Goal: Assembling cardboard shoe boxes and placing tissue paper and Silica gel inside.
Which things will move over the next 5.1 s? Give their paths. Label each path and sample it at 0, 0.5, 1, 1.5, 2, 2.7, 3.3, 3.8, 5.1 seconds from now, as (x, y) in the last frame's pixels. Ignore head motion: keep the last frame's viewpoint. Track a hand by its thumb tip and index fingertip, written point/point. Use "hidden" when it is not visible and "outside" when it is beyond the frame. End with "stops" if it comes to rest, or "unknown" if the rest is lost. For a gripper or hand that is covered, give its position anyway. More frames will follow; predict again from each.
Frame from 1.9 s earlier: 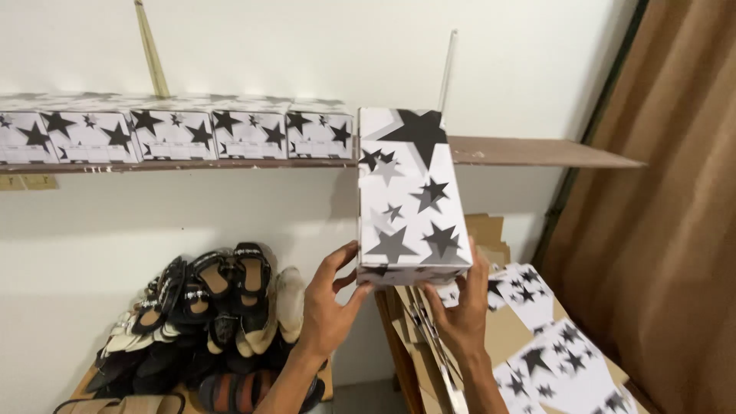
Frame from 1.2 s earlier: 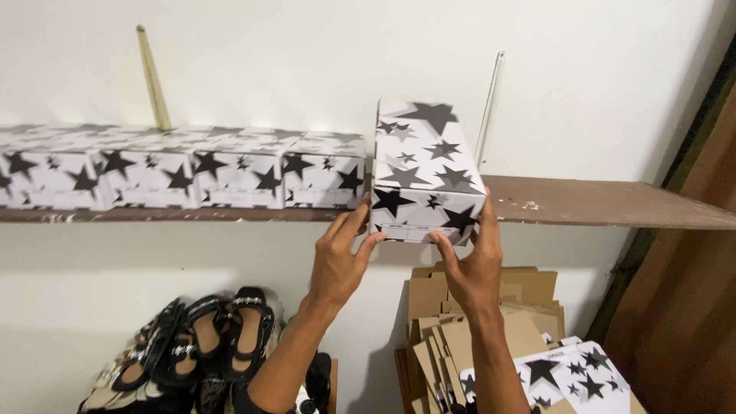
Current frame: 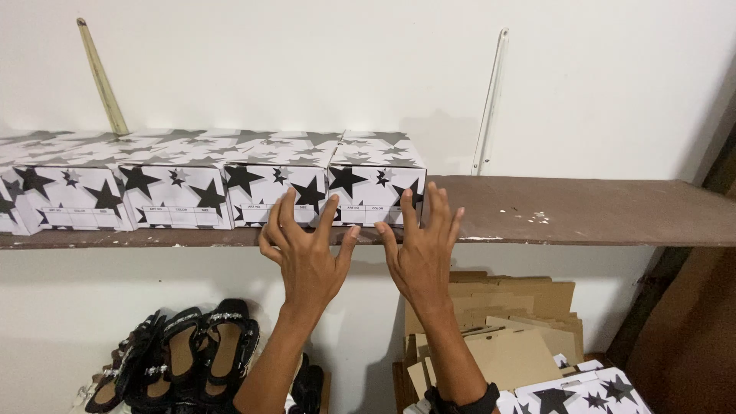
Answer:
left hand: (357, 230)/(335, 202) (345, 348)/(335, 320) outside outside outside outside outside outside outside
right hand: (378, 228)/(406, 192) (392, 357)/(398, 319) outside outside outside outside outside unknown

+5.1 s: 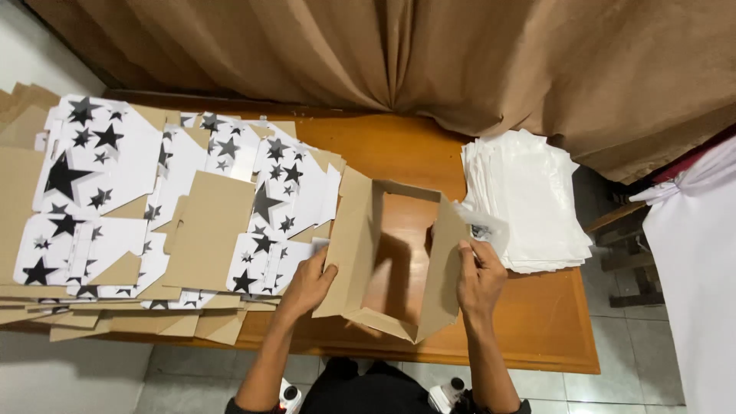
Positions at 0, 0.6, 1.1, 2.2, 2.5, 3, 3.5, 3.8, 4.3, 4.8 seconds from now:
foldable star-patterned shoe box: (393, 259) (382, 244) (386, 255) (384, 249) (388, 242) (379, 236) (378, 241) (377, 243) (380, 247) (380, 252)
left hand: (334, 264)/(334, 244) (343, 246)/(337, 222) (390, 271)/(364, 232) (386, 261)/(355, 231) (393, 261)/(371, 219) (391, 251)/(365, 219) (384, 255)/(362, 226) (383, 257)/(364, 226) (384, 261)/(366, 229) (384, 266)/(367, 234)
right hand: (461, 242)/(459, 239) (423, 212)/(425, 207) (381, 234)/(402, 197) (393, 259)/(410, 217) (399, 246)/(417, 218) (396, 252)/(404, 220) (400, 274)/(398, 260) stops

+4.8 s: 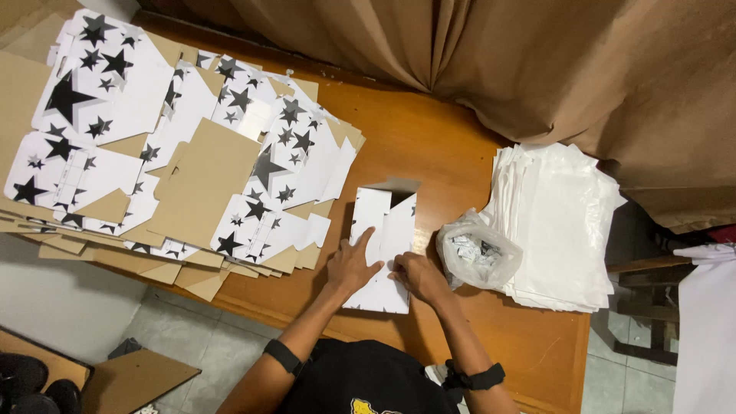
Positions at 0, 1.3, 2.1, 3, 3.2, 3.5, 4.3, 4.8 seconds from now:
foldable star-patterned shoe box: (382, 248) (381, 258) (383, 261) (378, 242) (380, 234) (384, 229) (381, 238) (384, 235)
left hand: (381, 266)/(371, 228) (383, 256)/(364, 230) (385, 260)/(371, 228) (377, 243)/(344, 209) (383, 242)/(333, 209) (373, 259)/(331, 237) (339, 247)/(318, 222) (343, 282)/(311, 244)
right hand: (391, 274)/(399, 268) (402, 231)/(391, 221) (397, 243)/(387, 230) (393, 267)/(411, 233) (398, 259)/(409, 222) (399, 257)/(390, 228) (411, 277)/(446, 251) (420, 286)/(448, 268)

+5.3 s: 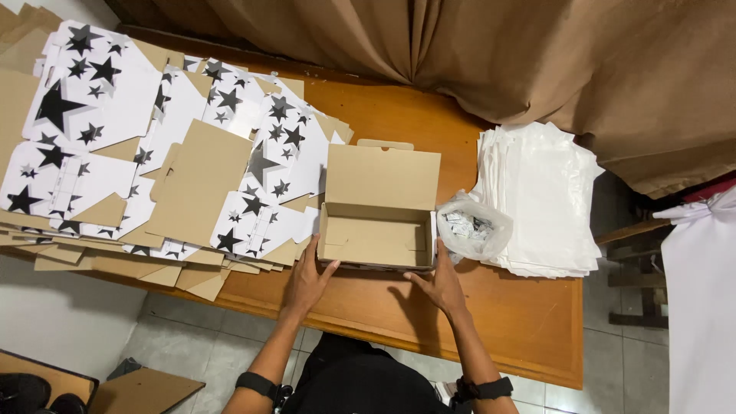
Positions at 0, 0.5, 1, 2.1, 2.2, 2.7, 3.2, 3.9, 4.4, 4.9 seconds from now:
white tissue paper sheet: (549, 204) (549, 204) (549, 204) (549, 204) (554, 203) (569, 216) (561, 212) (385, 241) (363, 262) (366, 270)
left hand: (338, 261)/(315, 234) (334, 260)/(324, 244) (356, 250)/(350, 234) (520, 270)/(513, 256) (521, 270)/(515, 256) (528, 261)/(519, 250) (538, 255)/(517, 229) (331, 226)/(332, 219) (313, 245)/(311, 240) (312, 252)/(309, 248)
right hand: (406, 276)/(441, 238) (404, 264)/(429, 245) (428, 259)/(447, 243) (532, 270)/(533, 254) (533, 269)/(531, 248) (531, 265)/(527, 263) (532, 256)/(530, 247) (441, 240)/(452, 226) (427, 260)/(443, 252) (439, 259)/(444, 264)

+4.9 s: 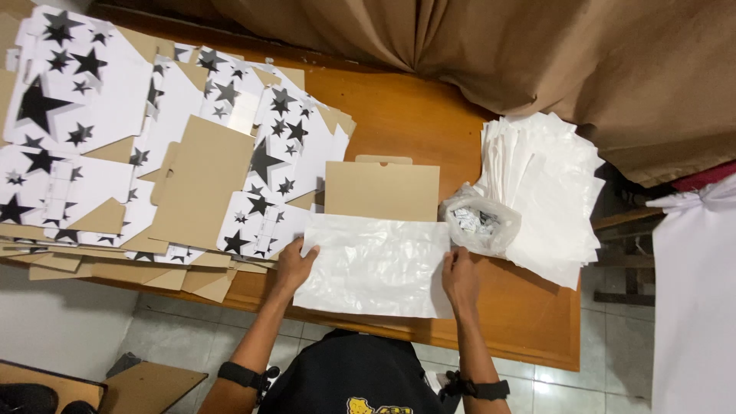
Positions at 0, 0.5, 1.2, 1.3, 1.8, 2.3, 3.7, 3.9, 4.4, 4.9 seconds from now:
white tissue paper sheet: (375, 266) (378, 250) (380, 260) (379, 262) (379, 266) (380, 266) (378, 259) stops
small silica gel packet: hidden hidden hidden hidden hidden hidden hidden (467, 224) (428, 240) (374, 252)
left hand: (317, 248)/(313, 243) (328, 237)/(309, 216) (356, 277)/(367, 240) (353, 274)/(366, 241) (346, 279)/(366, 244) (359, 274)/(368, 249) (470, 234)/(472, 215) (470, 228)/(472, 213) (429, 237)/(431, 232) (363, 251)/(368, 246)
right hand: (448, 252)/(452, 256) (445, 239)/(454, 228) (407, 268)/(397, 241) (406, 265)/(395, 242) (406, 270)/(395, 244) (402, 268)/(399, 247) (482, 227)/(480, 219) (484, 224)/(483, 219) (439, 239)/(440, 235) (387, 255)/(386, 247)

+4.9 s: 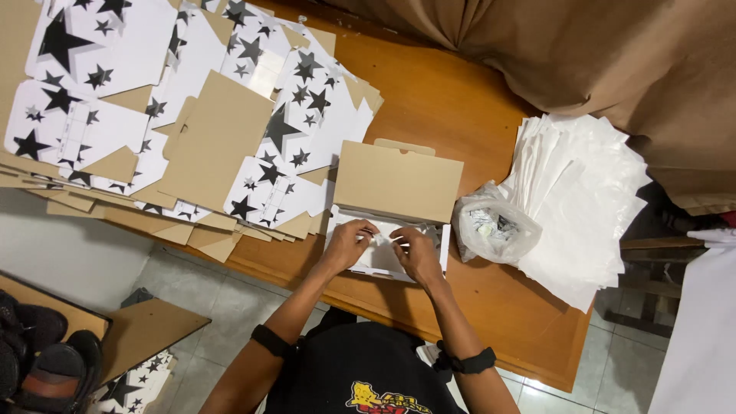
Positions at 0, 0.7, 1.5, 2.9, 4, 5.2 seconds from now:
foldable star-patterned shoe box: (391, 219) (395, 219) (393, 230) stops
left hand: (369, 236)/(375, 231) (343, 193)/(337, 169) (340, 202)/(334, 194) (364, 258)/(378, 245) (374, 270)/(380, 251) (396, 315)/(387, 291)
right hand: (394, 244)/(394, 236) (448, 212)/(471, 194) (479, 236)/(473, 224) (404, 269)/(398, 250) (394, 271)/(386, 263) (428, 255)/(434, 234)

